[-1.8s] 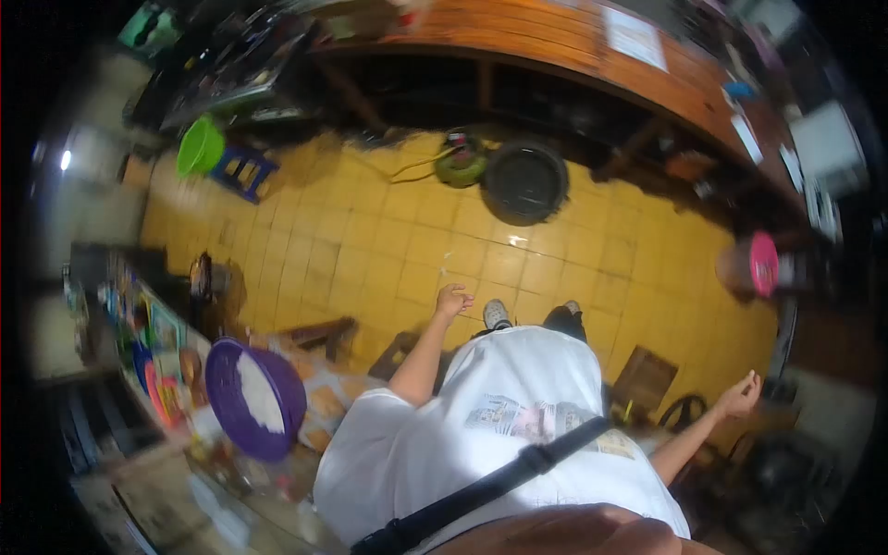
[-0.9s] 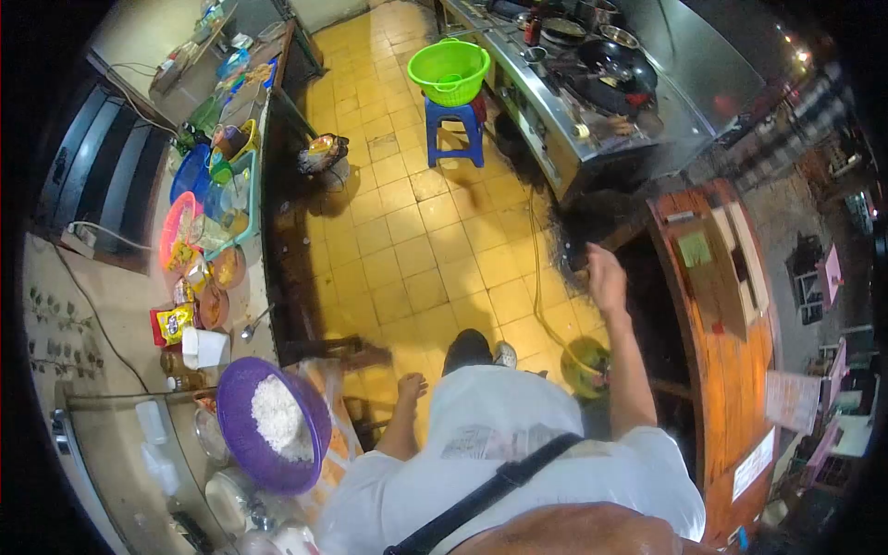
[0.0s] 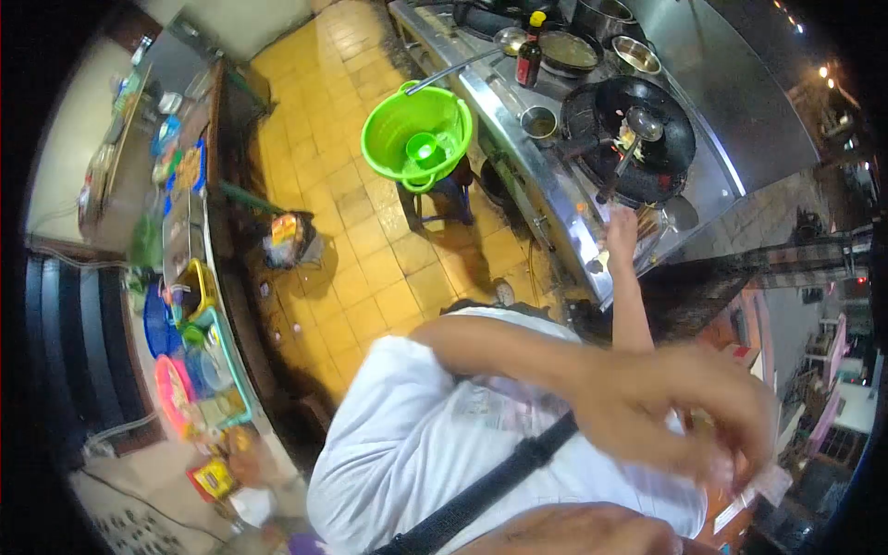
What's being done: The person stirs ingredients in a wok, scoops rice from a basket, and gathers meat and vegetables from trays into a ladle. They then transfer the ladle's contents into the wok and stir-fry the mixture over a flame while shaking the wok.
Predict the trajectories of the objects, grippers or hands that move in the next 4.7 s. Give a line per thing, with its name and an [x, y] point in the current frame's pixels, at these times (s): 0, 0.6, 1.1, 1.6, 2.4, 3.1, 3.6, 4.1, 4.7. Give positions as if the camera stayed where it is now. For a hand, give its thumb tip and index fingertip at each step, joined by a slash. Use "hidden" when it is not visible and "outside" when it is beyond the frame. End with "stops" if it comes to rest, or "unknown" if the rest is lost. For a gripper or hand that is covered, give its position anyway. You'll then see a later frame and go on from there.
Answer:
handful of shredded cabbage: hidden hidden hidden hidden hidden hidden [191, 393] [205, 373] [180, 378]
left hand: [720, 470]/[726, 473] outside outside outside [227, 335]/[222, 278] [163, 512]/[129, 479] [192, 453]/[194, 443] [366, 429]/[370, 423] [386, 440]/[391, 437]
right hand: [613, 208]/[622, 205] [629, 176]/[632, 178] [629, 184]/[640, 188] [633, 181]/[644, 178] [491, 166]/[493, 150] [232, 260]/[224, 249] [185, 405]/[175, 400] [199, 390]/[193, 386] [177, 389]/[167, 388]

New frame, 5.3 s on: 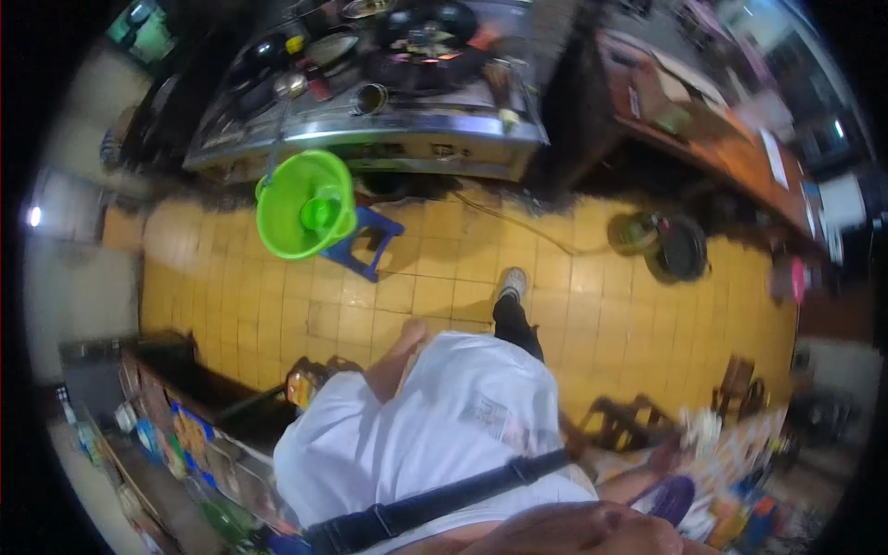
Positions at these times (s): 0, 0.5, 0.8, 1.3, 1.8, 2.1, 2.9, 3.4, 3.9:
steel ladle with a dark grip: hidden [423, 31] [423, 31] [423, 31] [382, 19] [399, 21] [426, 19] hidden hidden
handful of shredded cabbage: [699, 430] outside [410, 39] [410, 39] hidden hidden hidden hidden hidden
small green plastic scoop: [318, 215] [318, 215] [318, 215] [318, 215] [314, 213] [313, 218] [361, 160] [646, 357] [641, 528]
left hand: [426, 316]/[428, 321] [381, 308]/[382, 309] [331, 227]/[329, 225] [346, 217]/[337, 222] [342, 218]/[335, 221] [338, 218]/[332, 220] [380, 198]/[376, 183] [607, 348]/[628, 352] [673, 452]/[672, 451]
right hand: [677, 430]/[693, 431] outside [448, 29]/[450, 25] [499, 111]/[504, 112] [432, 42]/[435, 31] [434, 61]/[440, 50] [490, 133]/[489, 138] [631, 360]/[635, 359] [626, 533]/[628, 545]

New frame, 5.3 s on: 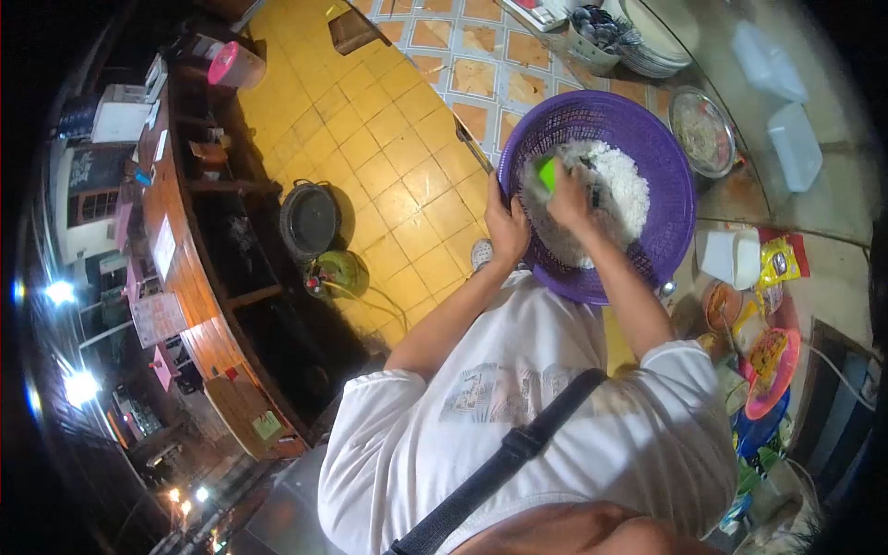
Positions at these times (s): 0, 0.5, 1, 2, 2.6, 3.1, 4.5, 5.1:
small green plastic scoop: [551, 175] [564, 219] [559, 238] [620, 226] [642, 185] [366, 407] [463, 535] [507, 509]
scoopful of white rice: hidden [566, 216] [579, 209] [611, 190] [640, 164] [357, 372] [370, 531] [370, 531]
left hand: [513, 194]/[494, 169] [511, 193]/[496, 168] [511, 191]/[492, 168] [587, 261]/[605, 244] [522, 332]/[519, 321] [422, 493]/[421, 493] [472, 530]/[469, 527] [508, 508]/[511, 504]
right hand: [556, 187]/[563, 152] [582, 225]/[562, 190] [573, 249]/[552, 209] [612, 227]/[613, 211] [621, 193]/[613, 190] [376, 401]/[366, 395] [402, 544]/[398, 541] [376, 540]/[382, 538]

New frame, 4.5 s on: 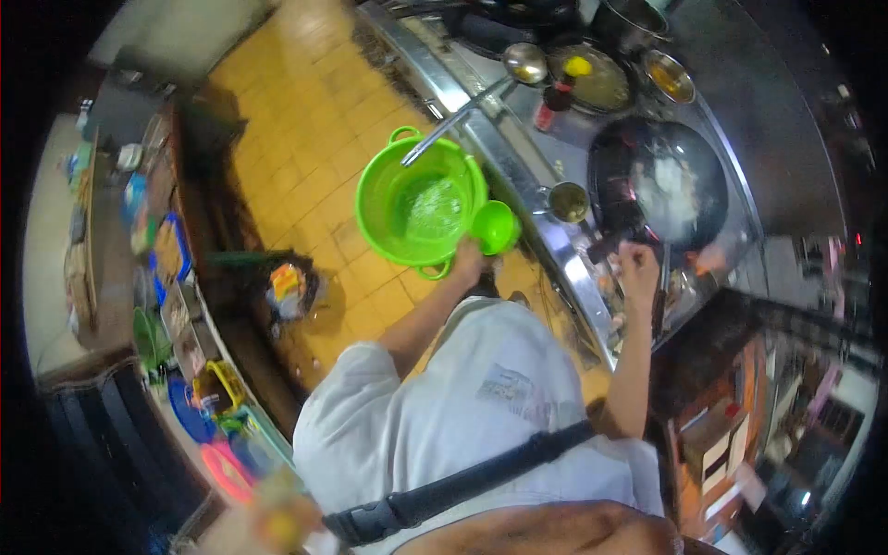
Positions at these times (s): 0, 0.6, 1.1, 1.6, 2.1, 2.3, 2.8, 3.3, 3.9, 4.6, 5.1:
steel ladle with a dark grip: [667, 178] [675, 176] [680, 180] [677, 191] [677, 190] [662, 197] [654, 187] [713, 197] [686, 178] [684, 190] [687, 175]
small green plastic scoop: [494, 228] [422, 223] [430, 219] stops
left hand: [478, 234]/[484, 229] [424, 216]/[420, 216] [537, 223]/[536, 216] [609, 255]/[595, 246] [627, 252]/[624, 257] [660, 272]/[655, 276] [645, 300]/[638, 304] [623, 262]/[617, 264] [627, 257]/[625, 255] stops
right hand: [620, 249]/[628, 243] [667, 271]/[655, 264] [655, 270]/[657, 269] [658, 282]/[663, 288] [661, 279]/[661, 285] [679, 318]/[686, 314] [674, 340]/[686, 317] [680, 333]/[698, 320] [663, 282]/[667, 287] [664, 297]/[673, 298] [668, 273]/[667, 280]

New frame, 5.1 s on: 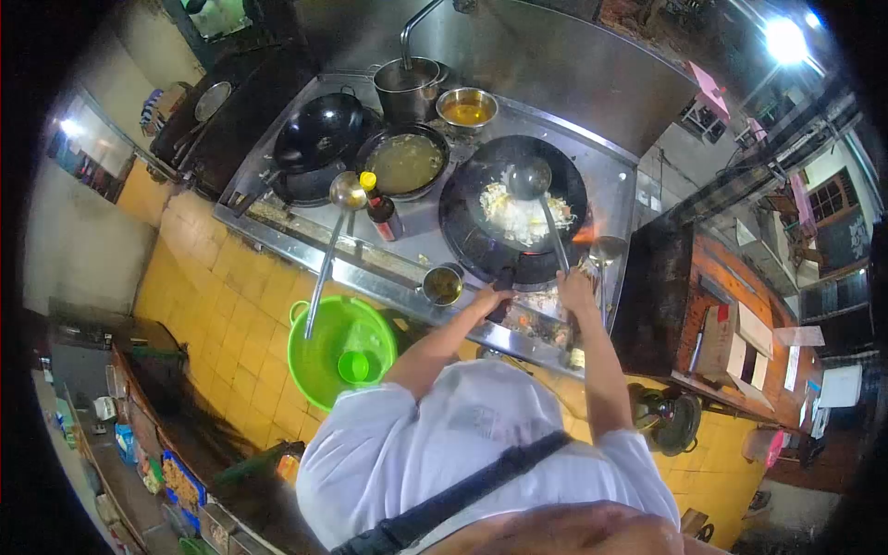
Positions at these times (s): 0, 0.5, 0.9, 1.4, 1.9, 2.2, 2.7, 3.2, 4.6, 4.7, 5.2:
black wok with a long handle: [522, 194] [521, 216] [526, 220] [530, 219] [534, 218] [529, 194] [528, 194] stops
steel ladle with a dark grip: [529, 178] [495, 228] [506, 229] [527, 228] [540, 205] [530, 190] [550, 181] [544, 191] [509, 185] [503, 189] [521, 195]
left hand: [515, 291]/[513, 292] [527, 281]/[525, 290] [528, 302]/[524, 310] [527, 306]/[524, 316] [522, 327]/[519, 331] [513, 288]/[510, 287] stops
right hand: [558, 275]/[565, 280] [598, 331]/[598, 305] [593, 331]/[590, 302] [585, 334]/[590, 307] [608, 324]/[612, 295] [551, 292]/[560, 285] [566, 271]/[569, 275] [559, 278]/[563, 279] [542, 274]/[552, 280] [540, 275]/[551, 281] [553, 297]/[561, 299]

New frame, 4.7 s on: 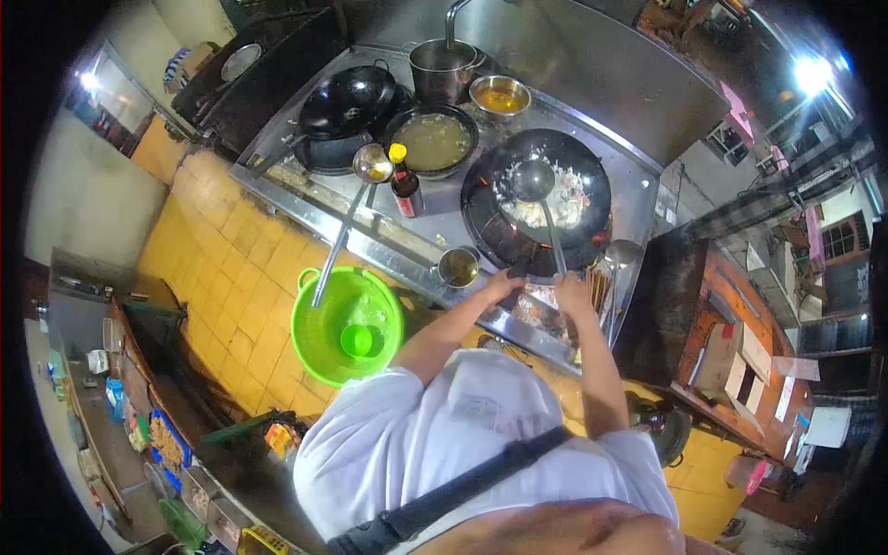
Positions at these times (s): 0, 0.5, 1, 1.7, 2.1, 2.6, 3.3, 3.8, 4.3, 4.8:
black wok with a long handle: [548, 187] [549, 187] [550, 185] [550, 206] [557, 209] [559, 216] [556, 214] [552, 189] [549, 187] [552, 208]
steel ladle with a dark grip: [531, 179] [549, 187] [577, 196] [539, 203] [542, 214] [547, 210] [558, 195] [555, 171] [558, 201] [538, 212]
left hand: [528, 277]/[526, 277] [527, 278]/[525, 276] [527, 277]/[523, 275] [550, 278]/[549, 283] [545, 317]/[542, 323] [555, 322]/[552, 330] [549, 321]/[546, 330] [530, 278]/[527, 278] [536, 275]/[531, 277] [552, 310]/[550, 323]
right hand: [558, 269]/[567, 276] [569, 292]/[575, 295] [591, 306]/[602, 305] [593, 298]/[599, 300] [612, 326]/[612, 305] [602, 328]/[609, 307] [620, 312]/[623, 292] [566, 269]/[569, 274] [594, 288]/[600, 288] [616, 324]/[616, 299]

